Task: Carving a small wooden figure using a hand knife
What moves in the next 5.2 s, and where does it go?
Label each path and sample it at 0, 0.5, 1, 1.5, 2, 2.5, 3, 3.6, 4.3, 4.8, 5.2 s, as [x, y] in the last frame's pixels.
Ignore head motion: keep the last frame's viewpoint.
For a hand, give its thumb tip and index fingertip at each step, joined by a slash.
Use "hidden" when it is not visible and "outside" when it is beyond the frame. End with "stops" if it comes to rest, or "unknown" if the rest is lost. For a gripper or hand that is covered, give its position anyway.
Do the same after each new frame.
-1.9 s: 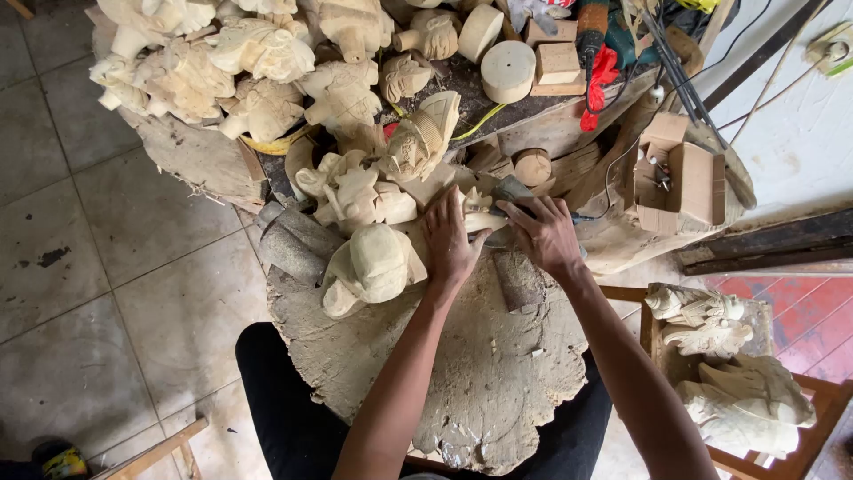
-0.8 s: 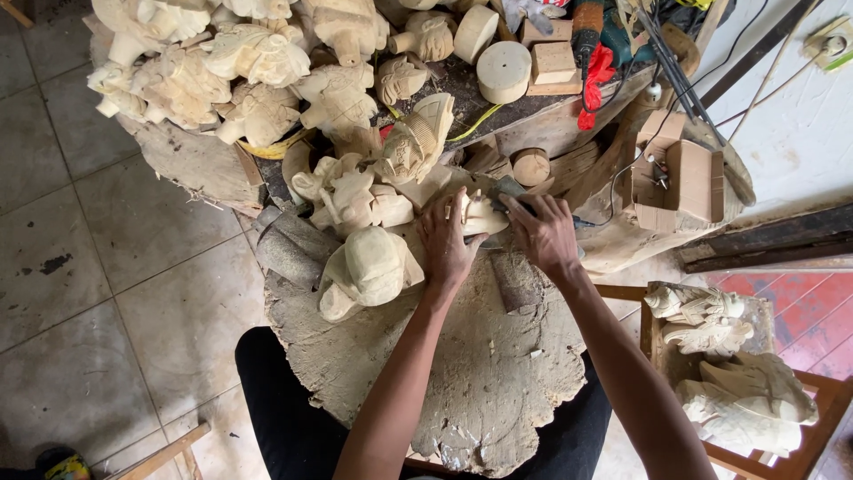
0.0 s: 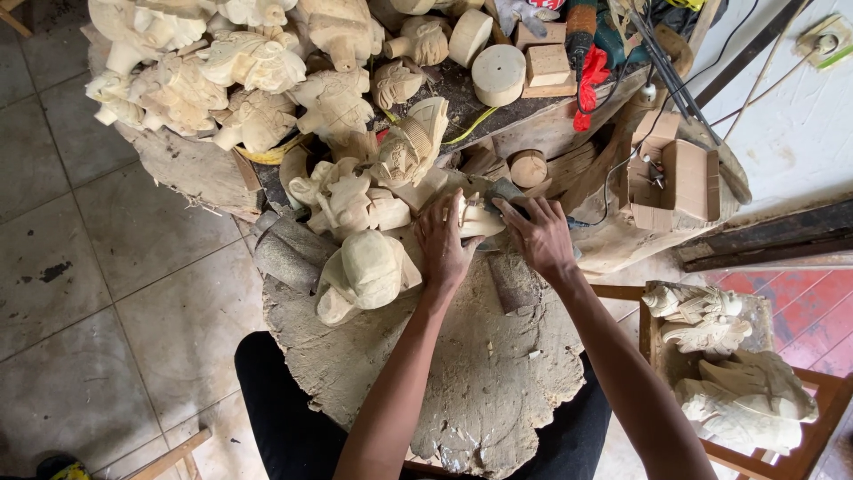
small pale wooden figure: [476, 219] [475, 219] [475, 220] [475, 217] [473, 215] [472, 215] [467, 214] [465, 197] [476, 194] [472, 191] [466, 190]
small carving knife: [497, 212] [496, 211] [494, 214] [499, 208] [500, 209] [497, 210] [499, 209] [508, 200] [510, 199] [501, 207] [503, 203]
left hand: [486, 240]/[460, 189] [485, 240]/[458, 190] [484, 240]/[457, 190] [485, 240]/[456, 191] [484, 237]/[448, 193] [485, 238]/[450, 192] [482, 226]/[451, 190] [481, 205]/[463, 177] [491, 204]/[469, 174] [489, 202]/[465, 173] [473, 205]/[459, 174]
right hand: [507, 222]/[498, 204] [509, 223]/[501, 205] [506, 230]/[502, 215] [513, 219]/[507, 201] [511, 218]/[506, 202] [508, 224]/[500, 206] [510, 219]/[504, 201] [521, 212]/[516, 189] [521, 213]/[516, 192] [513, 220]/[509, 206] [519, 219]/[514, 201]

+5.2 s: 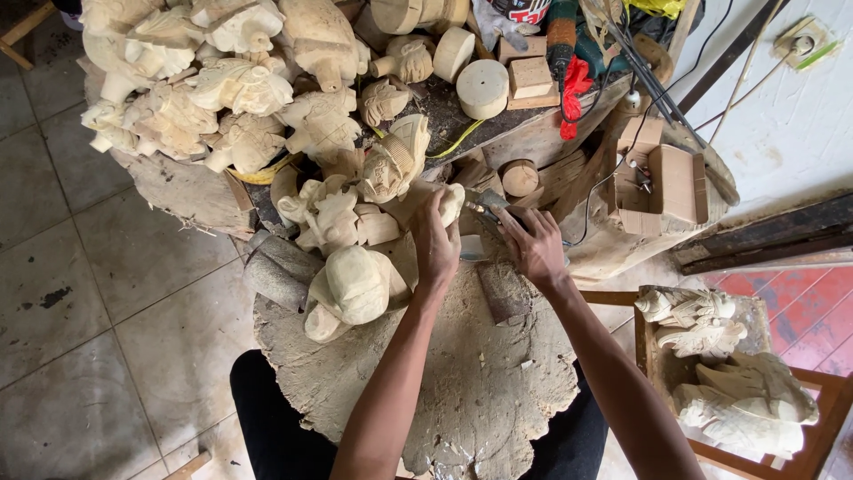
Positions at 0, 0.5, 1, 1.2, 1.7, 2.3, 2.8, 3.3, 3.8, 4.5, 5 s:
small pale wooden figure: [450, 204] [453, 211] [460, 220] [459, 219] [459, 219] [459, 223] [458, 225] [460, 228] [461, 233] stops
left hand: [459, 218]/[442, 188] [454, 226]/[450, 193] [478, 237]/[453, 202] [479, 235]/[455, 206] [478, 235]/[453, 207] [475, 231]/[449, 209] [476, 232]/[451, 208] [480, 243]/[443, 207] [476, 256]/[443, 211] [478, 259]/[450, 210] [477, 260]/[450, 209]

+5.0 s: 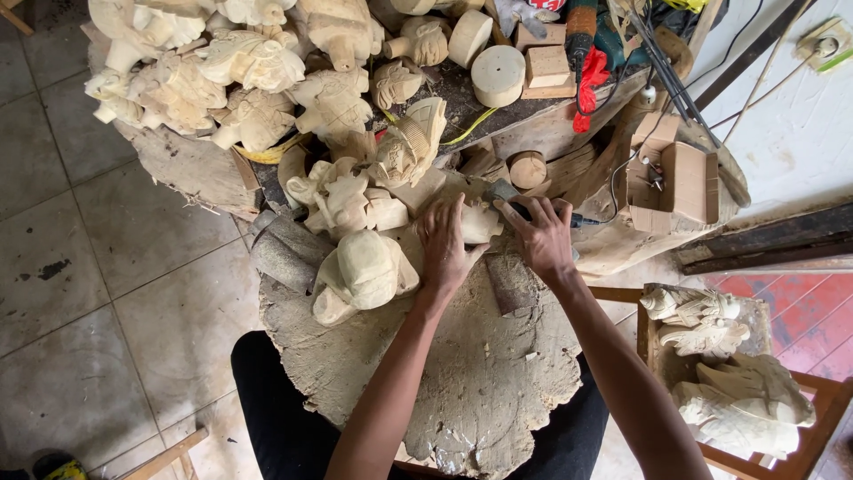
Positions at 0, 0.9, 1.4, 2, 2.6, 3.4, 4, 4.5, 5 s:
small carving knife: [497, 208] [491, 214] [515, 198] [536, 190] [512, 217] [511, 220] [510, 220] [506, 221] [512, 213]
left hand: [486, 250]/[462, 197] [486, 250]/[459, 199] [487, 244]/[464, 199] [491, 246]/[473, 199] [484, 232]/[466, 192] [494, 240]/[482, 209] [493, 237]/[481, 203] [496, 236]/[482, 206] [494, 227]/[477, 201]
right hand: [515, 222]/[502, 207] [510, 232]/[499, 220] [525, 208]/[522, 188] [539, 200]/[539, 179] [521, 234]/[511, 211] [523, 232]/[513, 215] [526, 235]/[517, 231] [523, 232]/[518, 229] [531, 225]/[521, 209]

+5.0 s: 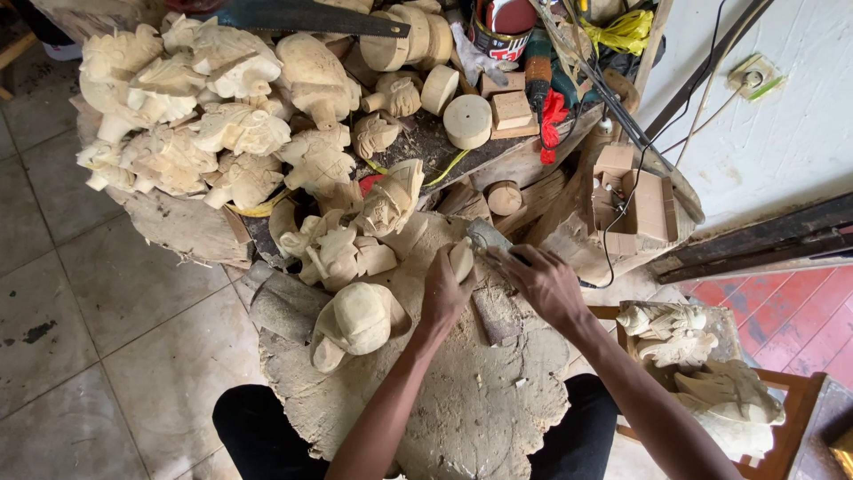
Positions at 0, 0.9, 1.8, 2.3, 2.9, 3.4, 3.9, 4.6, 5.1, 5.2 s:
right hand: [507, 268]/[497, 254] [502, 280]/[491, 256] [524, 293]/[519, 289] [511, 273]/[500, 256] [506, 280]/[500, 273] stops

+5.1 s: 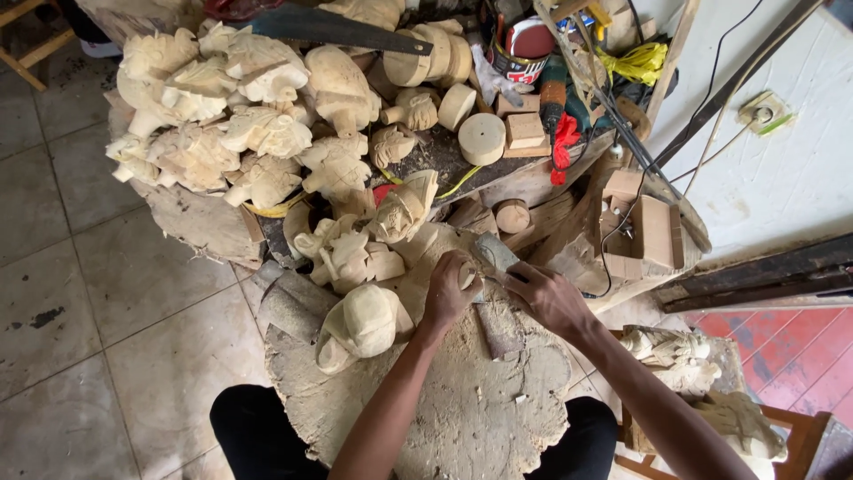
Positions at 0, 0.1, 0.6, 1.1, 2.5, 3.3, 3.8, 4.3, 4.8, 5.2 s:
small carving knife: [494, 277] [495, 275] [492, 277] [489, 280] [487, 285] [498, 272] [509, 278] [489, 288] [478, 296] [484, 294]
left hand: [476, 277]/[472, 271] [474, 274]/[471, 271] [473, 277]/[471, 272] [475, 277]/[470, 273] [477, 274]/[472, 271] [479, 277]/[473, 267] [480, 288]/[465, 240] [481, 301]/[463, 265] [481, 307]/[461, 269] [482, 307]/[463, 272]
right hand: [513, 291]/[511, 286] [512, 291]/[509, 286] [509, 293]/[500, 281] [505, 296]/[491, 279] [492, 302]/[487, 284] [513, 295]/[505, 273] [519, 294]/[513, 272] [504, 307]/[491, 289] [495, 316]/[481, 301] [496, 310]/[482, 296]

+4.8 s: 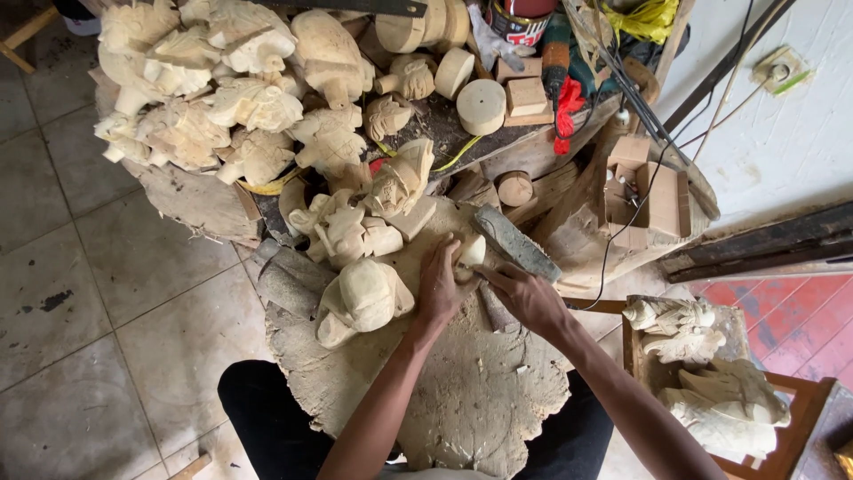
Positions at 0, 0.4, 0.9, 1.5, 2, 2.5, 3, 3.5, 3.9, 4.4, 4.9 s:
small carving knife: [476, 269] [482, 267] [481, 276] [486, 267] [486, 268] [486, 264] [484, 257] [485, 254] [489, 251] [487, 256] [487, 246]
right hand: [494, 288]/[479, 274] [495, 283]/[480, 269] [496, 294]/[487, 293] [503, 288]/[492, 279] [501, 290]/[492, 283] [496, 286]/[480, 269] [497, 274]/[485, 263] [498, 271]/[486, 253] [498, 268]/[487, 251] [496, 274]/[489, 265] [502, 267]/[488, 246]

